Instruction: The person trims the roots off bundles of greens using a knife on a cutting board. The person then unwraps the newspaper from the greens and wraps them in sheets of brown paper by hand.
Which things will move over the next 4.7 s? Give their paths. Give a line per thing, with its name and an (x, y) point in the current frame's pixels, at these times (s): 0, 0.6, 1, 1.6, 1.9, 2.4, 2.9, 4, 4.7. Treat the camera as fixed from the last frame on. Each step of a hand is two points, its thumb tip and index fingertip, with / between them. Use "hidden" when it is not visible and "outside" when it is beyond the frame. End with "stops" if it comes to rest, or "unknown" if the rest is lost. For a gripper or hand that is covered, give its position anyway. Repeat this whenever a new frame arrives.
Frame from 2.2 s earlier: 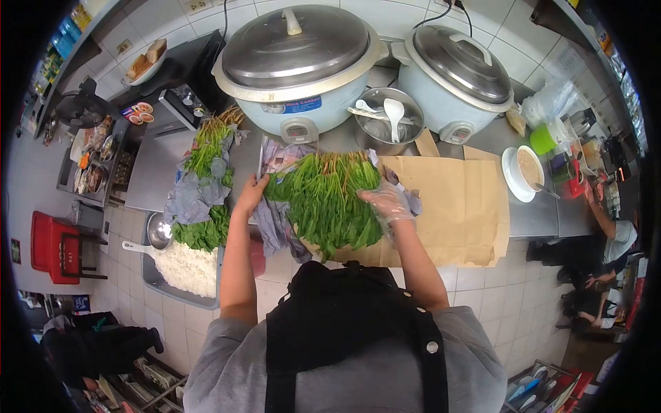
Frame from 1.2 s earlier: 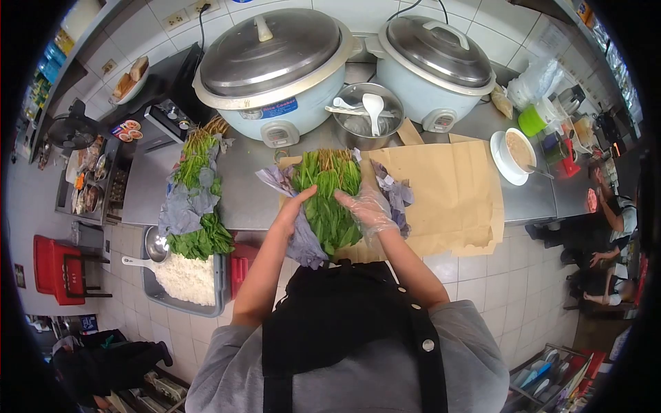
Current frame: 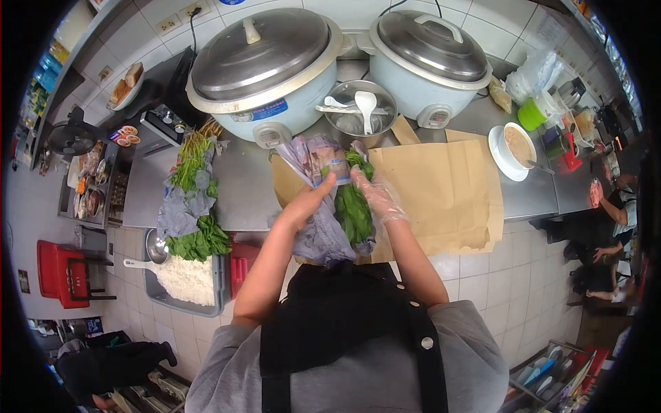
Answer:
bundle of trimmed leafy greens: (354, 206) (341, 191) (328, 203) (319, 209) (315, 218) (316, 209) (305, 204) (291, 210) (278, 205)
large crumpled newspaper sheet: (318, 201) (310, 203) (304, 186) (301, 188) (301, 196) (293, 183) (279, 196) (232, 197) (226, 179)
torn dark newspaper piece: (373, 169) (374, 160) (352, 160) (353, 162) (353, 161) (353, 161) (352, 160) (387, 205) (387, 205)
left hand: (332, 174)/(325, 176) (322, 177)/(313, 169) (299, 144)/(298, 145) (303, 148)/(304, 145) (316, 167)/(308, 159) (300, 137)/(305, 138) (266, 167)/(262, 159) (216, 146)/(208, 145) (233, 189)/(224, 185)
right hand: (353, 173)/(371, 172) (361, 174)/(382, 152) (334, 192)/(361, 153) (338, 182)/(365, 153) (330, 188)/(353, 146) (337, 193)/(352, 149) (341, 190)/(352, 148) (323, 197)/(332, 157) (325, 195)/(332, 157)

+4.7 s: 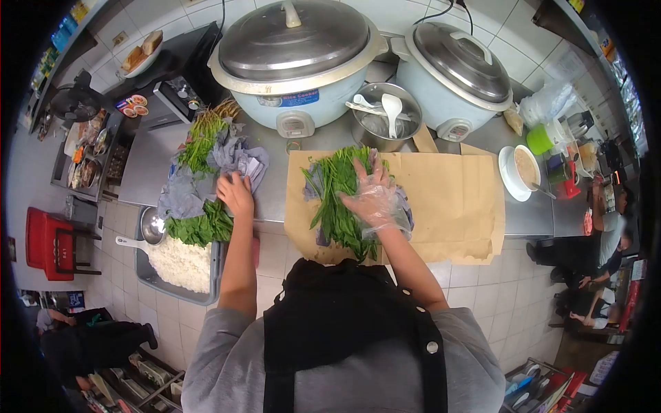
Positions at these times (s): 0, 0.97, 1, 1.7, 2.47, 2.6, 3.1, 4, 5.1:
bundle of trimmed leafy greens: (341, 200) (354, 199) (353, 199) (356, 204) (372, 213) stops
torn grey newspaper piece: (310, 183) (310, 183) (310, 183) (310, 183) (329, 188) (328, 177) (371, 177) (322, 163) hidden
torn dark newspaper piece: (405, 210) (405, 210) (405, 210) (405, 210) (405, 210) (405, 210) (405, 210) (405, 210) (412, 180)
left hand: (246, 175)/(237, 170) (312, 142)/(312, 140) (313, 141)/(313, 139) (307, 127)/(312, 123) (333, 130)/(337, 126) (326, 129)/(330, 125) (311, 136)/(316, 135) (209, 156)/(207, 149) (322, 179)/(314, 177)
right hand: (345, 193)/(358, 156) (346, 193)/(361, 157) (346, 193)/(361, 157) (353, 197)/(368, 160) (322, 172)/(335, 172) (331, 172)/(341, 168) (394, 162)/(396, 152) (318, 138)/(315, 118) (419, 179)/(423, 181)

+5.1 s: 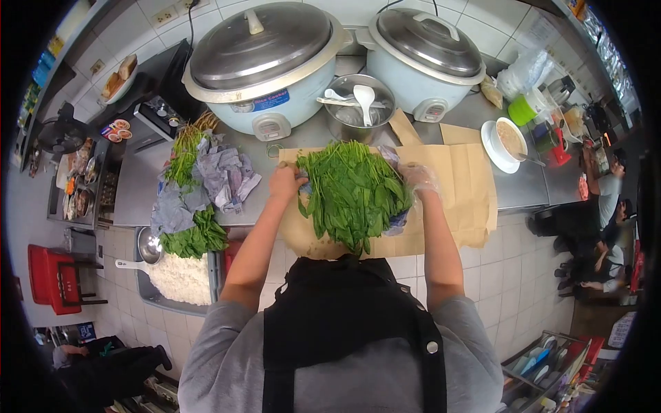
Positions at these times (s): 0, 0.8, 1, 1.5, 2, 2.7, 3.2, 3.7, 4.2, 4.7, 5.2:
bundle of trimmed leafy greens: (351, 194) (351, 194) (351, 194) (351, 194) (351, 194) (325, 190) (324, 195) (323, 193) (330, 190) (326, 190) (316, 192)
torn dark newspaper piece: (393, 165) (426, 139) (420, 131) (311, 169) (220, 163) hidden hidden hidden hidden hidden hidden
small newspaper scrap: (304, 184) (305, 166) (309, 154) (292, 185) hidden hidden hidden hidden hidden hidden hidden
large brown paper sheet: (413, 204) (413, 204) (413, 204) (413, 204) (413, 204) (404, 193) (402, 198) (408, 197) (408, 197) (402, 194) (391, 185)
left hand: (303, 176)/(296, 175) (297, 149)/(302, 143) (294, 139)/(301, 132) (292, 175)/(296, 170) (224, 162)/(206, 158) (292, 205)/(283, 203) (293, 173)/(288, 159) (271, 165)/(266, 153) (264, 166)/(256, 161) (294, 187)/(294, 182) (299, 194)/(298, 189)
right hand: (401, 164)/(405, 165) (442, 144)/(445, 137) (436, 131)/(441, 124) (312, 193)/(307, 189) (397, 164)/(400, 160) (355, 184)/(386, 172) (352, 188)/(381, 171) (353, 188)/(383, 169) (354, 188)/(383, 171) (347, 185)/(374, 168) (328, 184)/(354, 162)

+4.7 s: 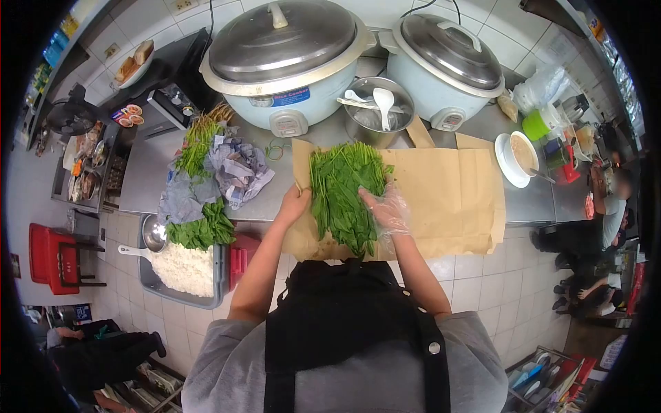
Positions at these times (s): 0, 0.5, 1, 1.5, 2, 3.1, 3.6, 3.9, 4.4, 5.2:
bundle of trimmed leafy greens: (347, 195) (335, 195) (349, 204) (372, 216) (377, 214) (385, 211) (383, 198) hidden hidden hidden
large brown paper sheet: (415, 201) (405, 191) (411, 190) (416, 187) (414, 187) (383, 162) (386, 159) (387, 154) (388, 149) (374, 161)
left hand: (308, 186)/(308, 181) (313, 194)/(312, 188) (311, 192)/(338, 182) (336, 214)/(375, 187) (338, 211)/(372, 190) (366, 241)/(366, 199) (364, 227)/(366, 198) (365, 223)/(370, 176) (358, 203)/(369, 172) (354, 200)/(363, 181)
right hand: (361, 188)/(389, 173) (342, 186)/(369, 166) (349, 188)/(370, 171) (364, 197)/(371, 179) (478, 167)/(499, 165) (412, 104)/(418, 83) (371, 215)/(382, 183) (375, 216)/(382, 187) (372, 205)/(384, 188) (378, 215)/(371, 174)

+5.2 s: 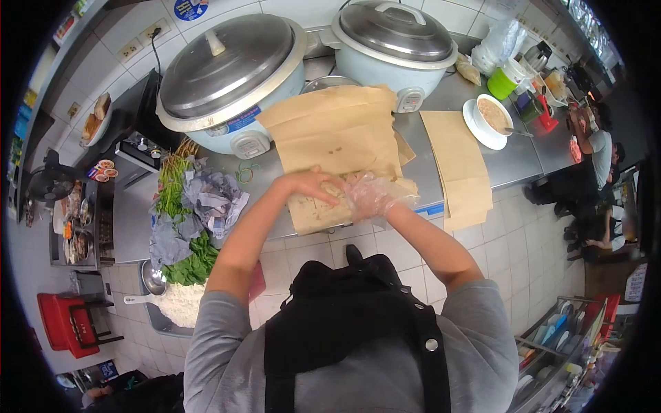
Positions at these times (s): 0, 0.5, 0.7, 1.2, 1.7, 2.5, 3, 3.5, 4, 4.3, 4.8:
large brown paper sheet: (341, 160) (335, 183) (338, 182) (340, 179) (333, 173) (327, 183) (322, 184) (320, 188) (313, 194) (296, 210) (235, 296)
left hand: (330, 204)/(335, 183) (328, 229)/(324, 190) (324, 223)/(321, 181) (306, 183)/(308, 153) (328, 204)/(316, 169) (319, 213)/(313, 176) (311, 206)/(296, 192) (281, 209)/(278, 187) (293, 166)/(286, 167) (278, 186)/(280, 183) (221, 285)/(218, 261)
right hand: (356, 213)/(340, 174) (352, 214)/(332, 186) (353, 217)/(334, 189) (354, 213)/(344, 191) (351, 208)/(340, 178) (334, 211)/(319, 173) (322, 184)/(320, 165) (319, 186)/(315, 188) (312, 185)/(308, 187) (292, 198)/(294, 199) (256, 177)/(259, 172)

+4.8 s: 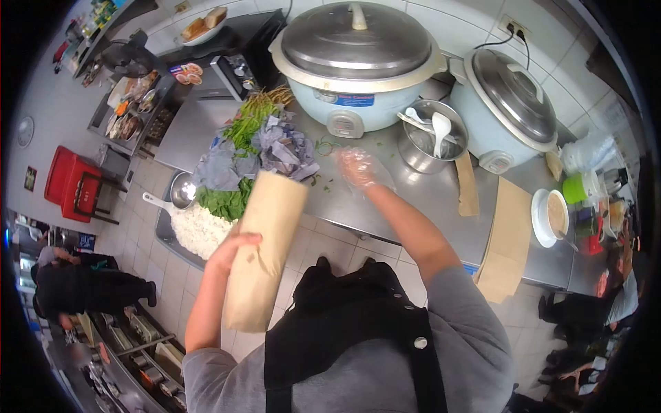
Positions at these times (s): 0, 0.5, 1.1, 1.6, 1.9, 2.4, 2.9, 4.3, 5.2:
large brown paper sheet: (264, 251) (281, 281) (303, 263) (303, 272) (306, 268) (312, 260) (304, 259) (255, 180) (238, 30)
green rubber band: (324, 147) (324, 148) (349, 209) (331, 237) (333, 245) (320, 249) (307, 248) (246, 152) hidden
left hand: (259, 235)/(265, 211) (284, 280)/(290, 251) (319, 254)/(329, 234) (331, 235)/(326, 225) (314, 231)/(324, 232) (301, 240)/(316, 237) (292, 245)/(303, 234) (234, 174)/(253, 168) (172, 191)/(175, 187)
right hand: (337, 156)/(341, 153) (331, 145)/(331, 146) (347, 201)/(345, 210) (335, 261)/(313, 222) (356, 256)/(333, 209) (367, 270)/(371, 266) (325, 256)/(324, 253) (265, 203)/(266, 166) (238, 17)/(239, 22)

